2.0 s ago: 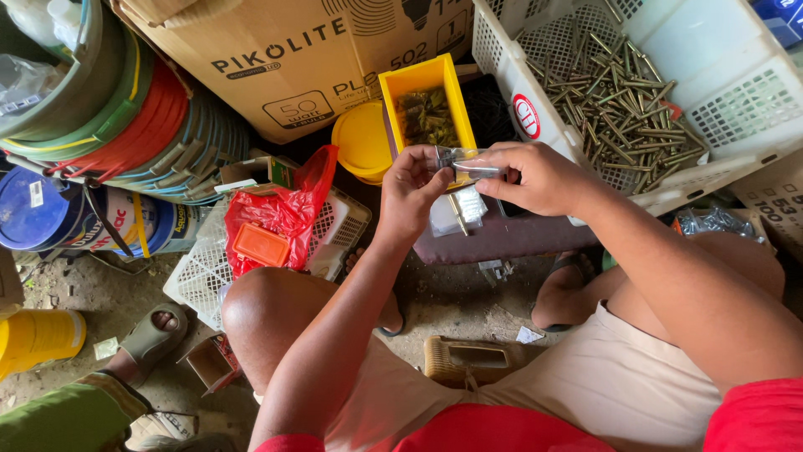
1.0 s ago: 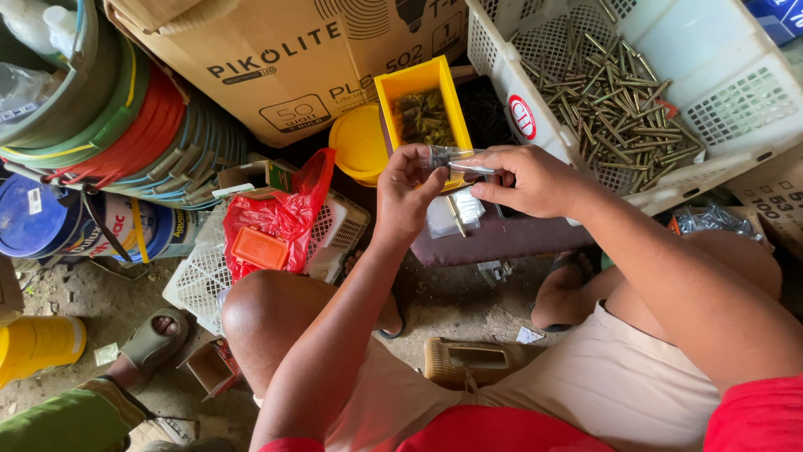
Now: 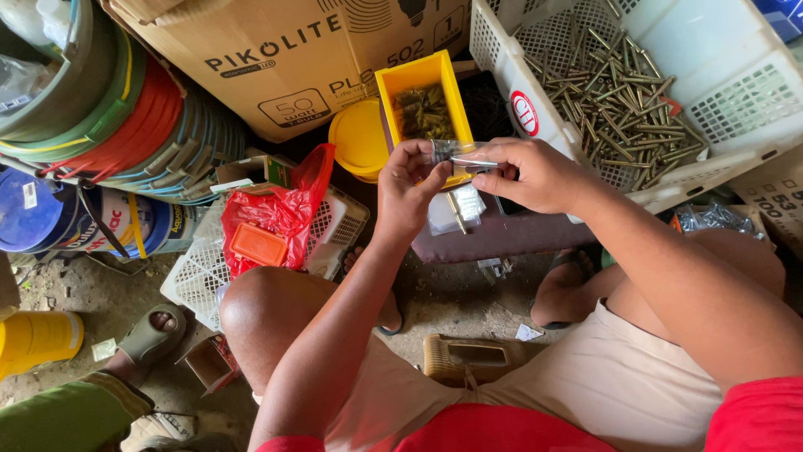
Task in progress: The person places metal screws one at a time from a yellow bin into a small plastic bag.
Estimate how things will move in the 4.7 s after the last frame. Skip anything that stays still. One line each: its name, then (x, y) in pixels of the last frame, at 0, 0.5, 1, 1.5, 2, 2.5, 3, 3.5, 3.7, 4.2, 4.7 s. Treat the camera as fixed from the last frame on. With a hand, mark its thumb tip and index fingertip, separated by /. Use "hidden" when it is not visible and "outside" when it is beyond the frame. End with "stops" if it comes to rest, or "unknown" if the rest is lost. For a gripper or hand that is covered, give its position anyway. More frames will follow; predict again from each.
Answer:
left hand: (450, 164)/(432, 149) (452, 162)/(436, 149) (448, 162)/(436, 149) (441, 164)/(436, 149) (434, 165)/(440, 168) (418, 154)/(429, 151) (411, 151)/(426, 141) (412, 150)/(426, 141) (420, 152)/(435, 146) (430, 156)/(445, 151) (428, 153)/(445, 147)
right hand: (471, 181)/(462, 157) (472, 170)/(463, 154) (474, 170)/(463, 153) (479, 161)/(470, 153) (473, 175)/(464, 169) (496, 118)/(487, 129) (499, 180)/(499, 184) (495, 155)/(494, 160) (492, 127)/(492, 111) (479, 149)/(480, 152) (478, 137)/(462, 150)

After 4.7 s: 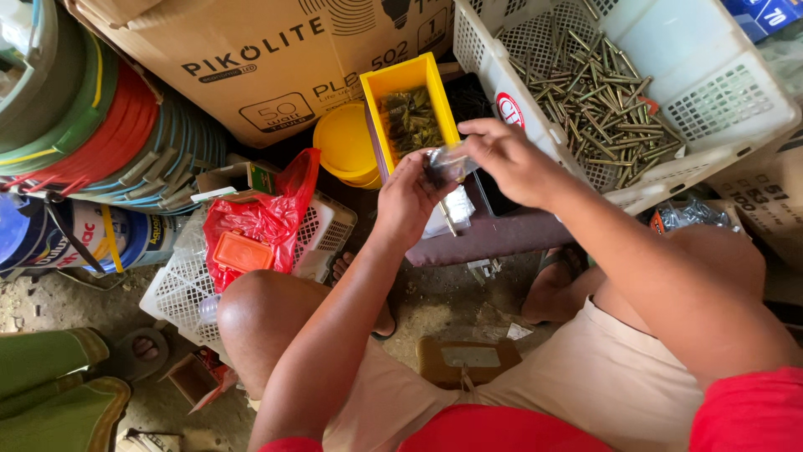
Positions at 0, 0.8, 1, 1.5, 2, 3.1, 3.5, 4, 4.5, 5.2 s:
small clear plastic bag: (449, 163) (432, 144) (435, 144) (432, 144) (434, 153) (436, 155) (448, 158) (451, 157) (463, 162) (468, 143)
left hand: (416, 156)/(433, 150) (378, 158)/(408, 139) (384, 158)/(412, 138) (396, 158)/(409, 137) (399, 153)/(410, 147) (401, 151)/(413, 149) (419, 150)/(433, 150) (418, 153)/(431, 150) (428, 154)/(446, 147) (453, 166)/(451, 146)
right hand: (468, 140)/(451, 153) (492, 182)/(494, 178) (490, 182)/(489, 180) (490, 187)/(500, 199) (492, 178)/(484, 183) (491, 135)/(491, 136) (470, 151)/(473, 150) (464, 166)/(461, 156) (459, 179)/(450, 163) (483, 147)/(482, 144)

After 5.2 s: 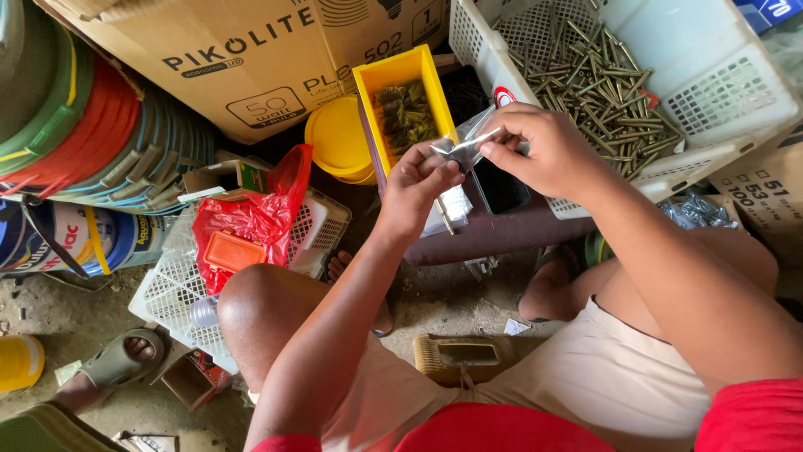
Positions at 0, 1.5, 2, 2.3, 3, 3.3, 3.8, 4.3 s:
small clear plastic bag: (467, 142) (455, 148) (460, 145) (465, 145) (437, 149) (441, 156) (447, 149) (452, 151)
left hand: (451, 165)/(448, 144) (450, 161)/(440, 138) (448, 159)/(444, 137) (442, 156)/(450, 142) (402, 151)/(411, 150) (407, 152)/(417, 154) (411, 154)/(422, 151) (415, 148)/(430, 146)
right hand: (482, 147)/(482, 143) (470, 172)/(463, 156) (472, 170)/(468, 154) (473, 163)/(466, 155) (495, 162)/(494, 165) (499, 189)/(493, 183) (493, 192)/(486, 185) (486, 139)/(487, 129)

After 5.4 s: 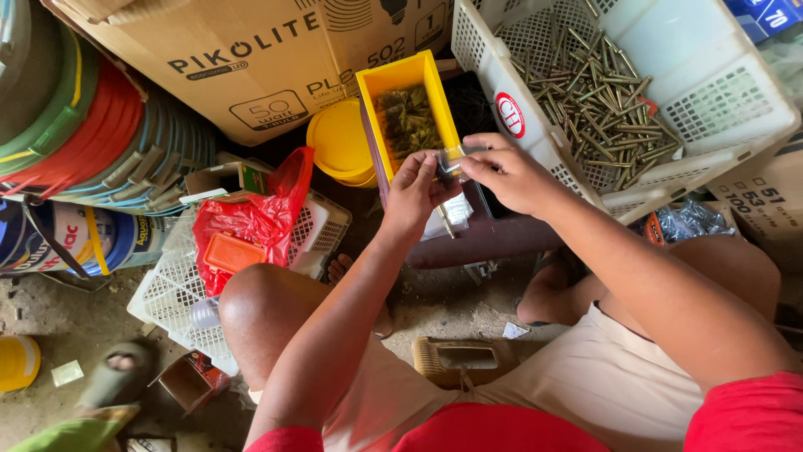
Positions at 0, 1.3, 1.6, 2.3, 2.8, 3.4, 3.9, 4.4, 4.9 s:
left hand: (428, 159)/(439, 155) (413, 151)/(421, 149) (414, 152)/(423, 150) (422, 152)/(433, 152) (436, 160)/(445, 157) (436, 158)/(446, 154) (424, 158)/(435, 156) (409, 152)/(416, 149) (409, 151)/(420, 145)
right hand: (464, 163)/(459, 166) (486, 165)/(487, 159) (488, 143)/(487, 131) (472, 158)/(473, 157) (462, 169)/(465, 165) (464, 171)/(467, 164) (464, 169)/(463, 160) (496, 191)/(493, 188) (498, 188)/(485, 183)

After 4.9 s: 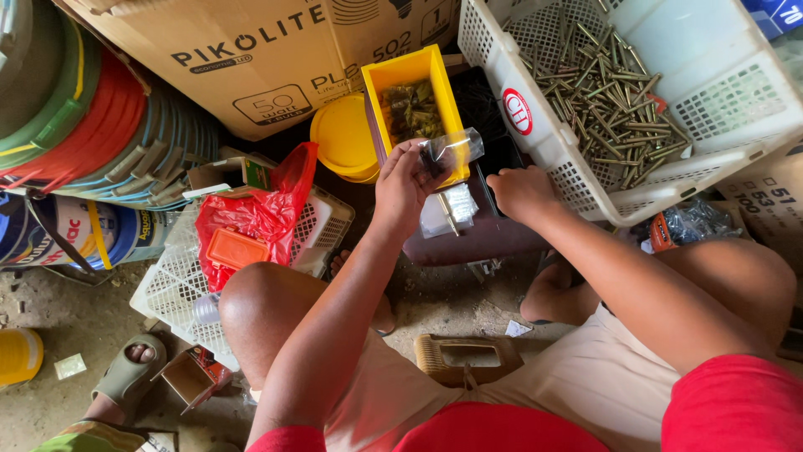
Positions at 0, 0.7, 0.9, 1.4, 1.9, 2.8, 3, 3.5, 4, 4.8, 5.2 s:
left hand: (416, 147)/(426, 142) (417, 149)/(426, 142) (420, 149)/(427, 142) (431, 153)/(441, 149) (434, 153)/(445, 147) (415, 154)/(424, 147) (417, 150)/(424, 145) (430, 156)/(438, 150) (428, 156)/(437, 150) (416, 155)/(425, 149) (415, 153)/(426, 148)
right hand: (503, 186)/(490, 180) (491, 164)/(496, 157) (501, 136)/(497, 128) (490, 149)/(482, 159) (469, 162)/(476, 176) (491, 179)/(494, 179) (495, 134)/(492, 125) (483, 153)/(484, 148) (479, 151)/(482, 163) (497, 150)/(496, 143) (505, 194)/(500, 191)

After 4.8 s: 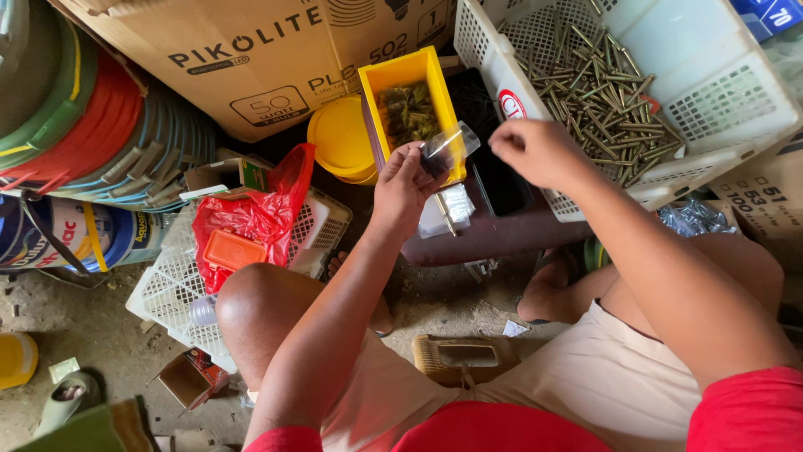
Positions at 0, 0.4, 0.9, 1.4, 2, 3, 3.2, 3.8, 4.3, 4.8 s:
small clear plastic bag: (449, 148) (449, 149) (449, 151) (448, 151) (466, 166) (450, 152) (447, 150) (448, 149) (450, 151) (468, 171)
left hand: (413, 156)/(422, 150) (412, 154)/(423, 148) (412, 155)/(423, 149) (414, 150)/(426, 144) (436, 157)/(448, 153) (426, 168)/(429, 144) (423, 165)/(427, 143) (425, 163)/(427, 144) (424, 163)/(427, 143) (447, 175)/(454, 155)
right hand: (493, 151)/(492, 144) (501, 195)/(497, 192) (507, 190)/(503, 194) (500, 147)/(499, 141) (485, 159)/(488, 155) (497, 131)/(496, 129) (499, 181)/(502, 180) (503, 193)/(503, 197) (505, 147)/(504, 137) (495, 168)/(496, 167)

